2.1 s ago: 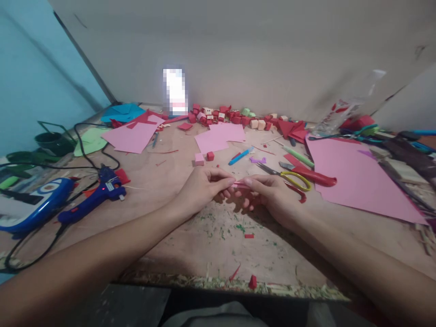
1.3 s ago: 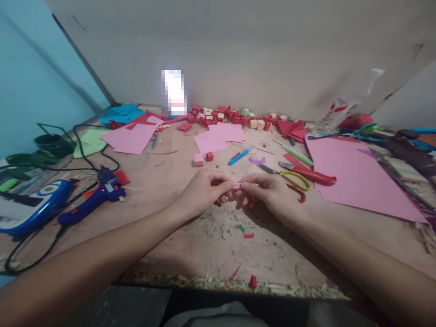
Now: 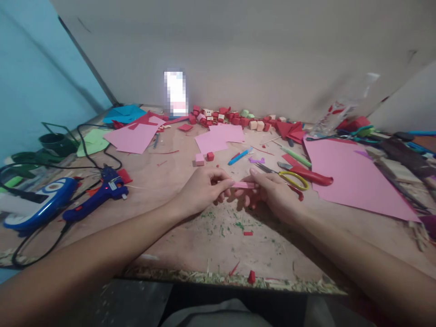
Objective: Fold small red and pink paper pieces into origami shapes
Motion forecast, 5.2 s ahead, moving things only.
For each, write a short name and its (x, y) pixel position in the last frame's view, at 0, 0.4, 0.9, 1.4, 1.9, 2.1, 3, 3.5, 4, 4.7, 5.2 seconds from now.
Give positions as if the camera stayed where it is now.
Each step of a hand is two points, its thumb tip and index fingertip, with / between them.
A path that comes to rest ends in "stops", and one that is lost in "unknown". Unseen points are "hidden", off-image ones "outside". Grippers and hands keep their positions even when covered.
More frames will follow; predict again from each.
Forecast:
left hand: (235, 182)/(233, 192) (239, 184)/(235, 195) (237, 188)/(239, 184) (238, 186)/(239, 189) (236, 181)/(236, 188) (236, 182)/(236, 190) (235, 184)/(236, 189) (236, 186)/(236, 190) (236, 182)/(234, 187) (237, 187)/(237, 192) (239, 187)/(239, 197)
right hand: (245, 170)/(236, 190) (238, 182)/(239, 195) (241, 182)/(242, 191) (238, 185)/(237, 195) (242, 185)/(238, 194) (242, 186)/(238, 194) (242, 189)/(237, 195) (241, 192)/(235, 198) (242, 189)/(237, 195) (242, 191)/(237, 197) (246, 179)/(243, 182)

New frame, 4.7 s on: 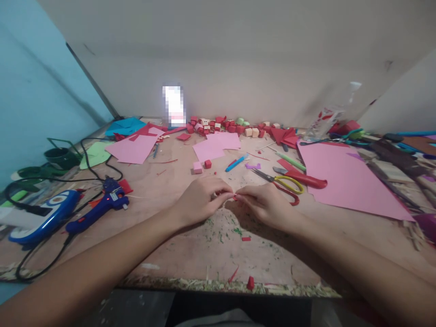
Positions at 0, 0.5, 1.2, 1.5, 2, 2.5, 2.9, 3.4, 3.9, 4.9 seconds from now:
right hand: (238, 196)/(234, 203) (240, 185)/(238, 187) (233, 190)/(234, 197) (233, 192)/(234, 197) (236, 194)/(234, 198) (236, 196)/(235, 201) (237, 194)/(233, 196) (238, 195)/(232, 195) (241, 195)/(236, 198) (244, 198)/(239, 201)

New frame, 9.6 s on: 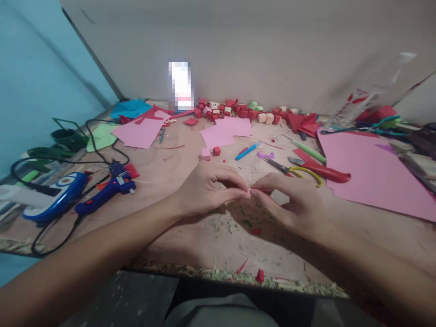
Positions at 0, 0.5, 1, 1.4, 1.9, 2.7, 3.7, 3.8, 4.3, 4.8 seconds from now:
left hand: (248, 196)/(248, 197) (253, 200)/(254, 195) (251, 197)/(250, 197) (251, 199)/(248, 200) (251, 196)/(247, 194) (253, 190)/(254, 189) (251, 187)/(253, 190) (251, 187)/(253, 190) (257, 192)/(256, 187) (256, 192)/(256, 189)
right hand: (253, 192)/(250, 195) (254, 195)/(253, 199) (258, 198)/(248, 197) (257, 197)/(250, 199) (257, 195)/(250, 198) (252, 191)/(249, 194) (257, 188)/(251, 190) (257, 190)/(251, 191) (262, 190)/(254, 192) (260, 193)/(256, 195)

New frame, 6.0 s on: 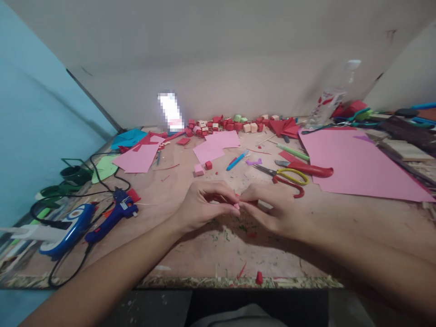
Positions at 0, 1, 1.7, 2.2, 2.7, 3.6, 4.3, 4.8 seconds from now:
small pink paper strip: (237, 205) (236, 194) (238, 192) (238, 199) stops
left hand: (243, 213)/(240, 205) (239, 197)/(238, 193) (240, 198)/(242, 192) (239, 203)/(241, 201) stops
right hand: (241, 205)/(240, 208) (243, 196)/(236, 198) (239, 194)/(236, 198) (236, 201)/(237, 207) (237, 200)/(240, 208) (234, 197)/(237, 204) (241, 194)/(239, 200) (241, 194)/(238, 200)

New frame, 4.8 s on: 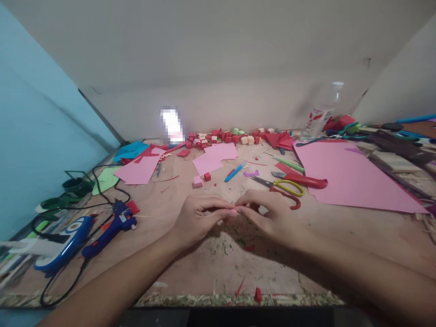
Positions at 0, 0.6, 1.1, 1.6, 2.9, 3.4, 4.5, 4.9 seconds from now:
left hand: (236, 212)/(237, 213) (233, 206)/(234, 211) (230, 213)/(230, 214) (230, 214)/(232, 217) (236, 212)/(230, 213) (235, 206)/(232, 207) stops

